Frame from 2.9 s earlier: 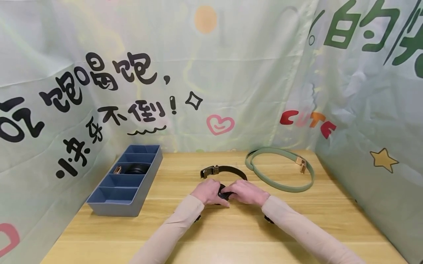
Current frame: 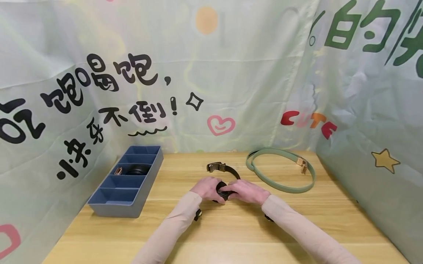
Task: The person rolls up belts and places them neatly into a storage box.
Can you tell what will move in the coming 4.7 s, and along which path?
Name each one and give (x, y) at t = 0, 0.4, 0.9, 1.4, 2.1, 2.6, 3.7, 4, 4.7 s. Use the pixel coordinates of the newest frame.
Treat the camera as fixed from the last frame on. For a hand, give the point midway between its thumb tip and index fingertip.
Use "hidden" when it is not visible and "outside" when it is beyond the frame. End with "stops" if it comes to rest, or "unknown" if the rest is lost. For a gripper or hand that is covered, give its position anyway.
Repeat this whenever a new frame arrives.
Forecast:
black belt with dark metal buckle: (223, 185) (224, 185) (224, 185) (224, 185) (222, 184) (222, 183) (221, 184) (221, 183) (217, 176)
left hand: (226, 197) (226, 198) (227, 198) (228, 199) (229, 196) (227, 193) (223, 186) (224, 186) (224, 177)
right hand: (226, 197) (228, 197) (228, 196) (228, 196) (228, 195) (227, 193) (227, 192) (225, 190) (225, 183)

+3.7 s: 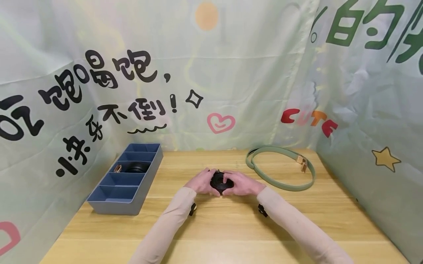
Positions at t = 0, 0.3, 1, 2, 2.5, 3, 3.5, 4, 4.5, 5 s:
black belt with dark metal buckle: (221, 182) (221, 182) (218, 175) (206, 175) (190, 173) (170, 169) (152, 168) (129, 167) (124, 175) (131, 179)
left hand: (223, 184) (224, 184) (224, 175) (211, 179) (195, 173) (176, 165) (156, 163) (134, 161) (128, 169) (134, 179)
right hand: (227, 190) (225, 188) (224, 181) (207, 177) (206, 175) (190, 190) (178, 196) (166, 202) (139, 200) (138, 205)

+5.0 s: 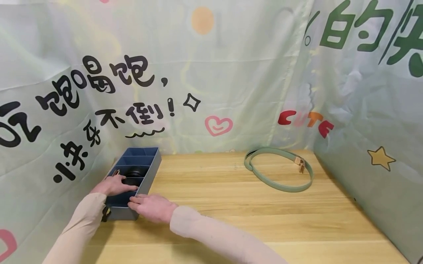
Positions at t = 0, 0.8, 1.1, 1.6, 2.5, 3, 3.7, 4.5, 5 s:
green belt with gold buckle: (278, 169) (278, 169) (278, 169) (278, 169) (279, 170) (277, 170) (250, 171) (252, 162) (252, 164)
left hand: (132, 183) (129, 172) (140, 172) (159, 172) (186, 190) (197, 191) (221, 185) (213, 196) (215, 197)
right hand: (136, 209) (138, 211) (145, 208) (187, 197) (249, 166) (249, 171) (227, 187) (256, 170) (228, 188)

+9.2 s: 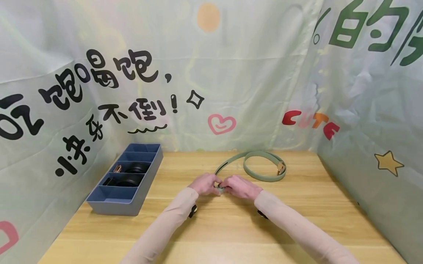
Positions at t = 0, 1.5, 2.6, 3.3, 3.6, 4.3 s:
green belt with gold buckle: (252, 166) (252, 168) (249, 171) (248, 172) (247, 172) (250, 166)
left hand: (226, 191) (225, 193) (223, 192) (223, 194) (224, 193) (216, 194)
right hand: (225, 192) (224, 194) (222, 193) (223, 195) (223, 193) (262, 180)

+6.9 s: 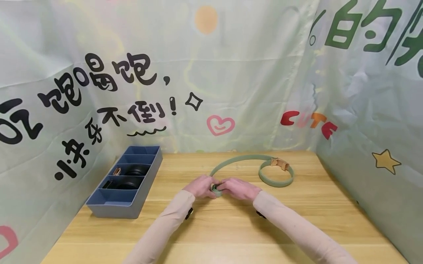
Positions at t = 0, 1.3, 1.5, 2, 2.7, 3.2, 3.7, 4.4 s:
green belt with gold buckle: (254, 169) (254, 172) (254, 173) (253, 174) (250, 175) (250, 175) (248, 176) (250, 170)
right hand: (222, 194) (223, 196) (223, 196) (224, 194) (221, 194) (220, 194) (221, 192) (257, 181)

